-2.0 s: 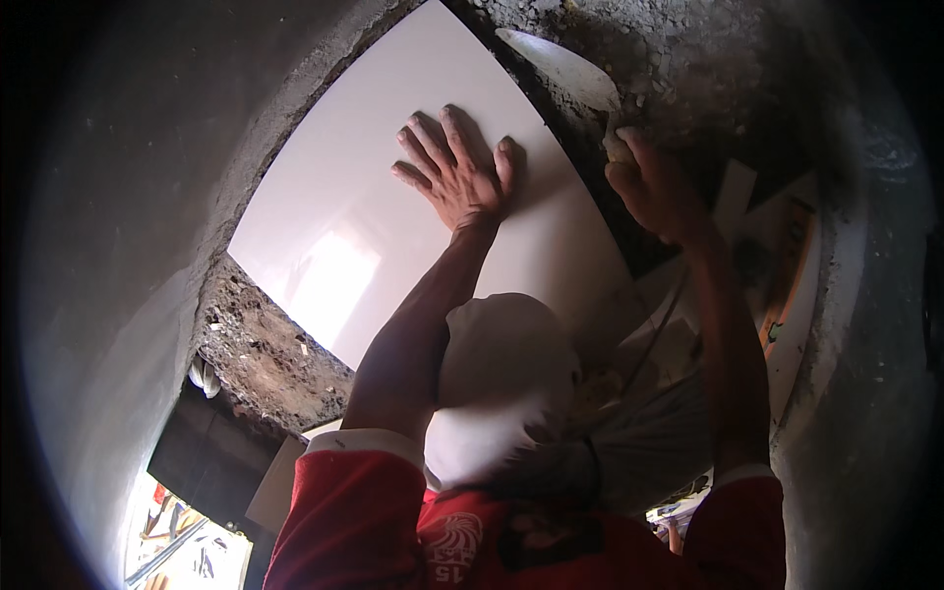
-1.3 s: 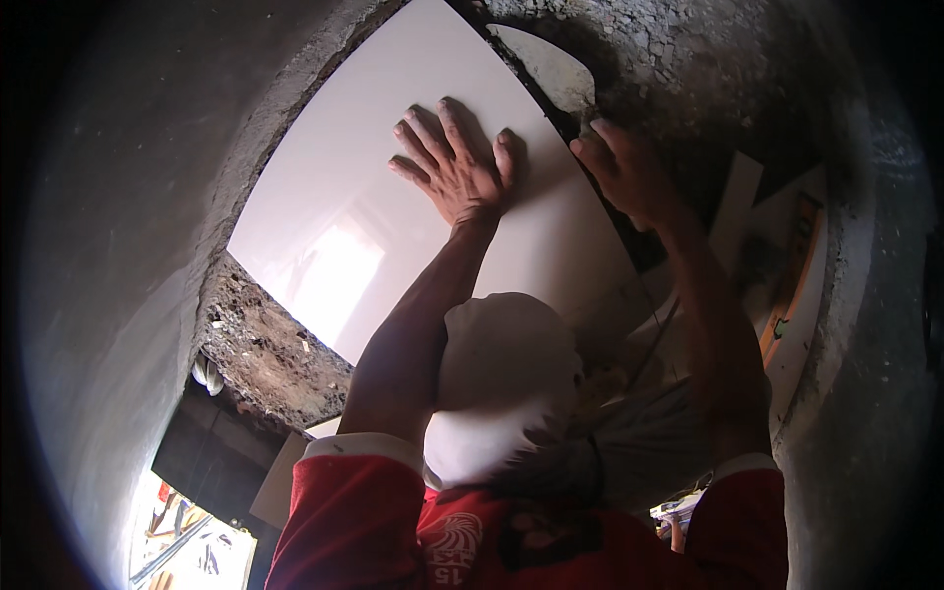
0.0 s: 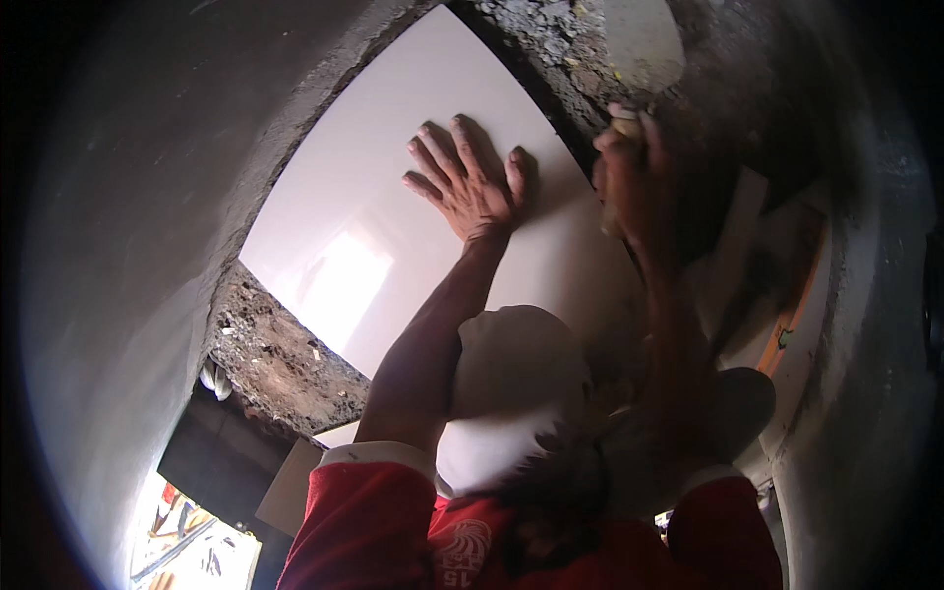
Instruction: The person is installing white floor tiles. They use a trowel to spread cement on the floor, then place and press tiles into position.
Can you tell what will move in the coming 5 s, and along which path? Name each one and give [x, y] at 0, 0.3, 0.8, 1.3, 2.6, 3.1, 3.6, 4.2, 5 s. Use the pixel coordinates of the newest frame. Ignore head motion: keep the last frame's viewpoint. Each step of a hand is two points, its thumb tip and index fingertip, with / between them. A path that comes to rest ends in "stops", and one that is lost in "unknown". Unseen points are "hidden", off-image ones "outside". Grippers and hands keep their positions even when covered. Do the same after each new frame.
steel trowel with wooden handle: [639, 77] [679, 142] [608, 137] [621, 163] [663, 237] [704, 227] [612, 30] [580, 79] [584, 67]
right hand: [595, 152]/[600, 125] [669, 207]/[680, 181] [614, 184]/[622, 170] [630, 217]/[626, 207] [669, 293]/[679, 273] [712, 262]/[696, 248] [574, 88]/[586, 67] [559, 144]/[572, 121] [570, 126]/[593, 92]

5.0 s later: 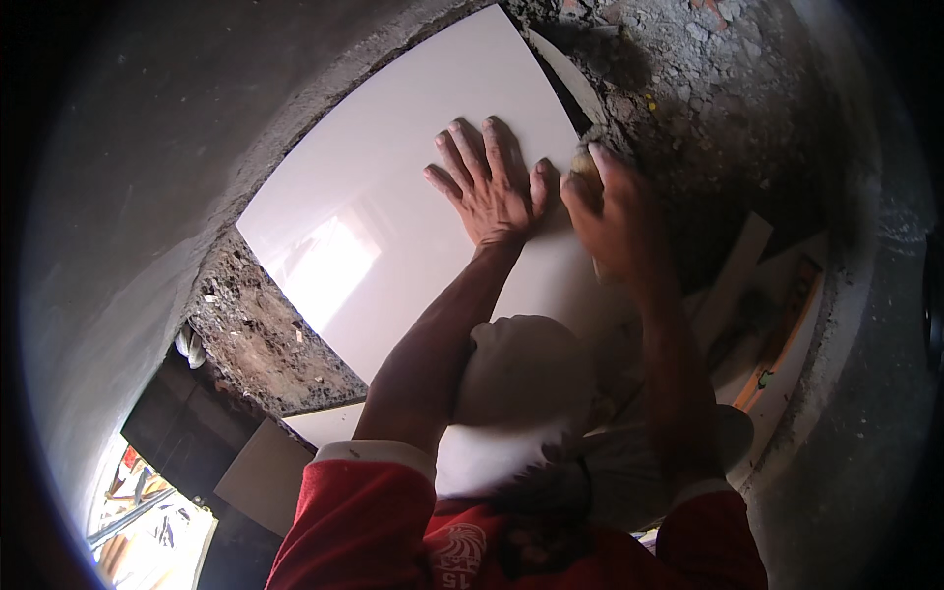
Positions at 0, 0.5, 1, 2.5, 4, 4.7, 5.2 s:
steel trowel with wooden handle: [588, 112] [574, 93] [594, 81] [564, 65] [585, 67] [577, 61] [565, 84]
right hand: [564, 169]/[593, 137] [564, 164]/[588, 126] [555, 150]/[585, 103] [542, 116]/[565, 115] [566, 131]/[594, 97] [556, 120]/[590, 94] [551, 147]/[581, 111]

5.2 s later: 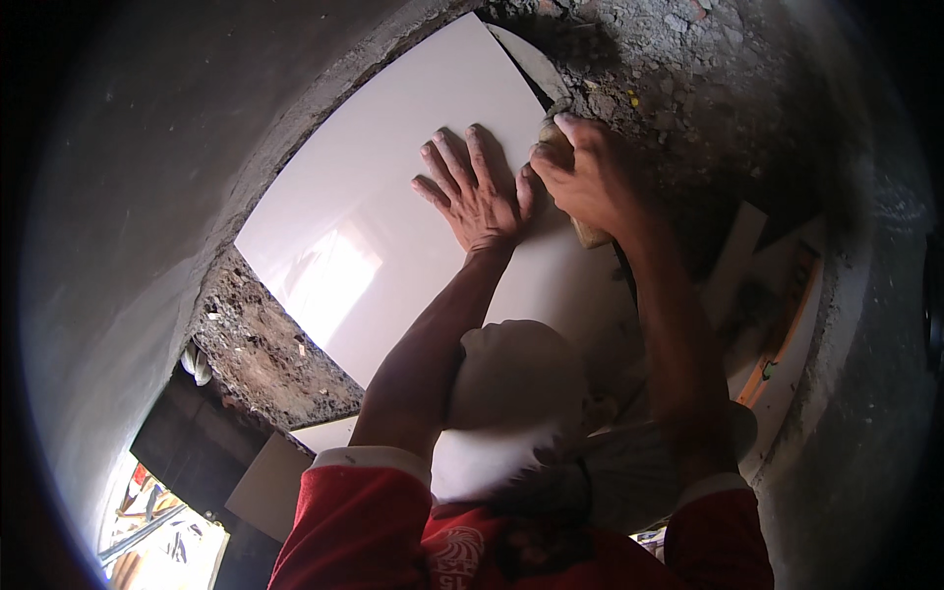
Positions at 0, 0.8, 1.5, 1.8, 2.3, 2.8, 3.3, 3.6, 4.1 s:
steel trowel with wooden handle: [547, 86] [525, 76] [576, 94] [627, 156] [577, 105] [669, 294] [640, 316] [662, 278] [658, 306]
left hand: [526, 173]/[469, 129] [524, 172]/[467, 129] [521, 167]/[462, 126] [518, 166]/[459, 124] [513, 160]/[447, 119] [514, 161]/[443, 119] [509, 155]/[435, 113] stops
right hand: [536, 150]/[565, 112] [503, 128]/[525, 115] [590, 105]/[598, 131] [647, 185]/[646, 201] [597, 123]/[605, 161] [673, 337]/[688, 317] [652, 367]/[664, 348] [659, 332]/[675, 311] [652, 342]/[669, 348]

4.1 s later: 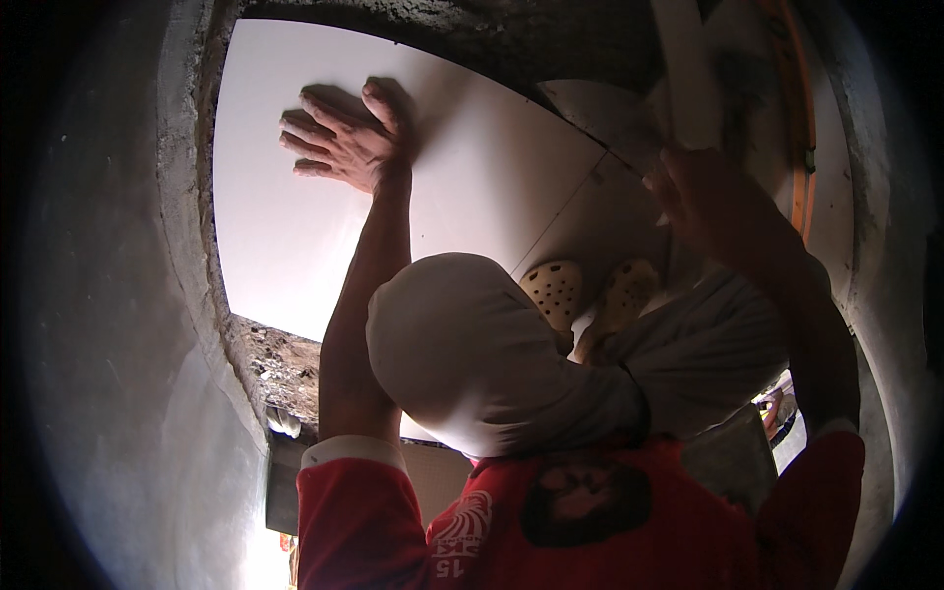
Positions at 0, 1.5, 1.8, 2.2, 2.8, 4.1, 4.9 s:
steel trowel with wooden handle: [622, 130] [645, 136] [656, 175] [682, 167] [621, 115] [696, 130] [680, 96]
right hand: [639, 175]/[667, 173] [669, 224]/[672, 181] [689, 258]/[687, 227] [705, 258]/[705, 218] [667, 194]/[663, 150] [759, 213]/[754, 186] [762, 110]/[741, 87]

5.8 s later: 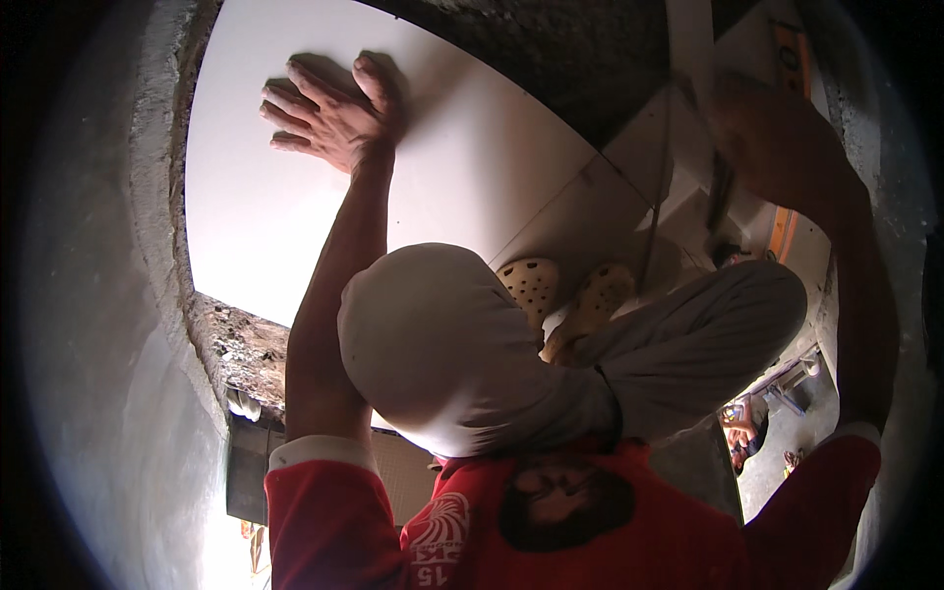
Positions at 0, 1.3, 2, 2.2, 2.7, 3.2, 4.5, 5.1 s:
steel trowel with wooden handle: [679, 100] hidden [844, 91] [876, 192] [762, 321] [739, 340] [740, 360] [741, 381]
left hand: [373, 55]/[283, 68] [377, 60]/[300, 66] [357, 62]/[284, 68] [348, 62]/[278, 69] [410, 349]/[406, 325] [435, 515]/[435, 496] [519, 529]/[523, 524] [528, 532]/[544, 524]
right hand: [743, 137]/[732, 106] outside [790, 153]/[788, 125] [834, 248]/[823, 214] [695, 363]/[700, 357] [722, 349]/[722, 350] [702, 377]/[696, 370] [714, 383]/[703, 384]

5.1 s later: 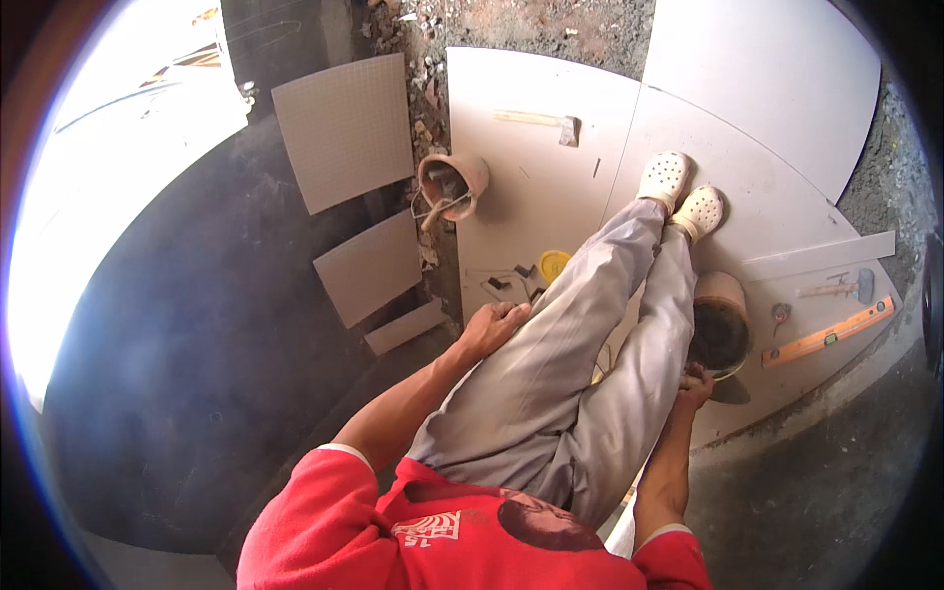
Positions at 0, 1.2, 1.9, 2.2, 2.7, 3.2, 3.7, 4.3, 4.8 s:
steel trowel with wooden handle: [720, 389] hidden [727, 394] [725, 398] [708, 400] [555, 382] outside outside outside
orange mortar bucket with yellow handle: [718, 324] [718, 324] [718, 324] [725, 321] [706, 305] [465, 144] [466, 34] outside outside
small hatchet with wooden handle: [543, 122] [551, 185] [559, 201] [559, 201] [559, 201] [559, 201] [559, 201] [559, 201] hidden
left hand: [525, 307]/[520, 320] [563, 187]/[554, 173] [524, 259]/[525, 258] [466, 247]/[468, 244] [441, 180]/[447, 181] [518, 115]/[548, 128] [421, 45]/[464, 30] outside [335, 16]/outside
right hand: [703, 372]/[697, 365] [700, 419]/[704, 420] [696, 381]/[704, 384] [712, 387]/[705, 378] [720, 403]/[708, 416] [518, 419]/[543, 409] [468, 18]/[488, 7] outside outside

